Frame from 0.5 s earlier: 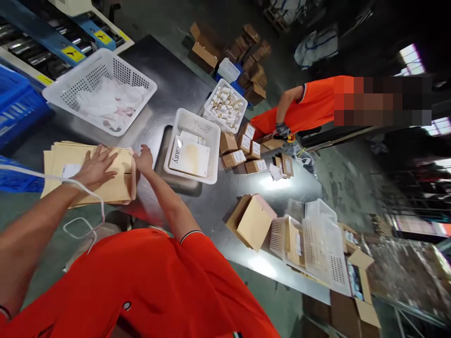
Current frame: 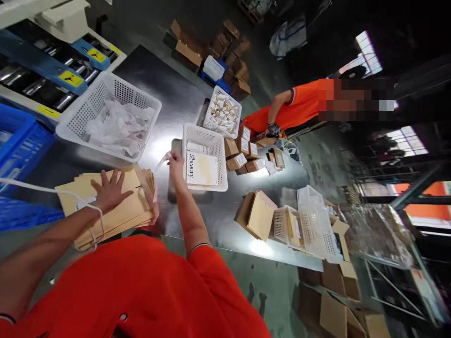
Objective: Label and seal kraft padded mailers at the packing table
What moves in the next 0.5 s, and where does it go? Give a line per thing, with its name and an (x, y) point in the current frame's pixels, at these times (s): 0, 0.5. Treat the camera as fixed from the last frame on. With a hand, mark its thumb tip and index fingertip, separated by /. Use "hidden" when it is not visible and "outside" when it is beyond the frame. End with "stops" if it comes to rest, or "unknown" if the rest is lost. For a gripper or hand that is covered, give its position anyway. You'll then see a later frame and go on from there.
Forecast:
right hand: (167, 150)/(165, 151) (151, 127)/(153, 121)

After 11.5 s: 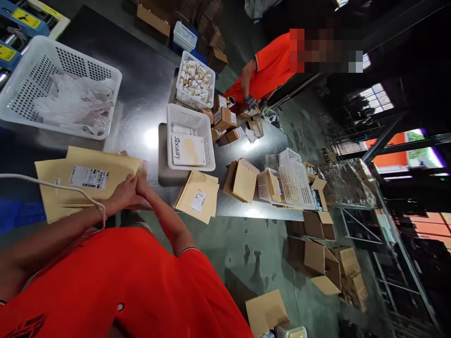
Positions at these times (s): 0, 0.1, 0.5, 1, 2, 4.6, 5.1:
white beauty sachet: (189, 150) (189, 150) (189, 150) (189, 150) (189, 150) hidden (177, 148)
labeled kraft padded mailer: (104, 177) (105, 178) (105, 177) (103, 178) (101, 178) (195, 197) (195, 197)
labeled kraft padded mailer: hidden hidden hidden hidden hidden (78, 185) (70, 189)
peel-off liner strip: hidden hidden (142, 180) (141, 180) (161, 190) hidden hidden
left hand: (135, 188)/(139, 177) (132, 185)/(137, 175) (110, 188)/(119, 172) (111, 188)/(119, 172) (121, 183)/(128, 170) (123, 168)/(110, 166) (118, 172)/(110, 172)

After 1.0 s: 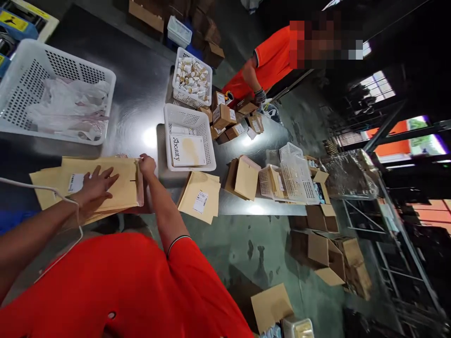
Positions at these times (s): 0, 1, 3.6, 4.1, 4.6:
white beauty sachet: (187, 150) (187, 150) hidden (175, 151) (146, 171)
labeled kraft padded mailer: (101, 184) (98, 184) (196, 199) stops
labeled kraft padded mailer: hidden hidden (76, 192) (67, 198) (69, 198)
peel-off liner strip: (140, 183) (161, 192) hidden hidden (160, 210)
left hand: (109, 194)/(117, 177) (120, 188)/(126, 174) (121, 173)/(107, 171) (115, 177)/(108, 177) (110, 184)/(108, 183)
right hand: (139, 160)/(139, 158) (135, 188)/(133, 185) unknown

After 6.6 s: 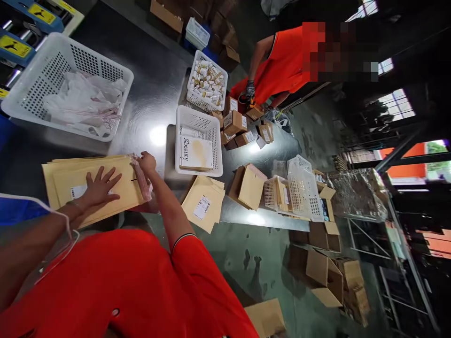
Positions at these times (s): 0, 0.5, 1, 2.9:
labeled kraft padded mailer: (99, 190) (96, 189) (95, 186) (205, 204)
peel-off liner strip: (154, 204) (179, 194) (159, 192) (241, 221)
peel-off liner strip: (142, 178) (182, 191) (154, 205) (241, 221)
left hand: (121, 196)/(121, 178) (124, 192)/(123, 174) (127, 188)/(129, 173) (133, 168)/(123, 167)
right hand: (137, 159)/(139, 158) (190, 162)/(188, 167) (139, 186)/(137, 183) (225, 190)/(226, 192)

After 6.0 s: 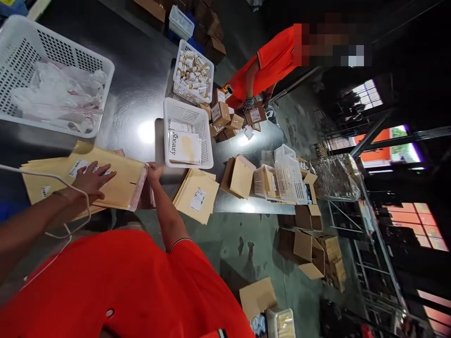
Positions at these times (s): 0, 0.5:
labeled kraft padded mailer: (107, 177) (90, 178)
peel-off liner strip: (139, 189) (182, 221)
left hand: (102, 195)/(115, 176) (113, 187)/(111, 171)
right hand: (144, 165)/(142, 167) (169, 184)/(172, 186)

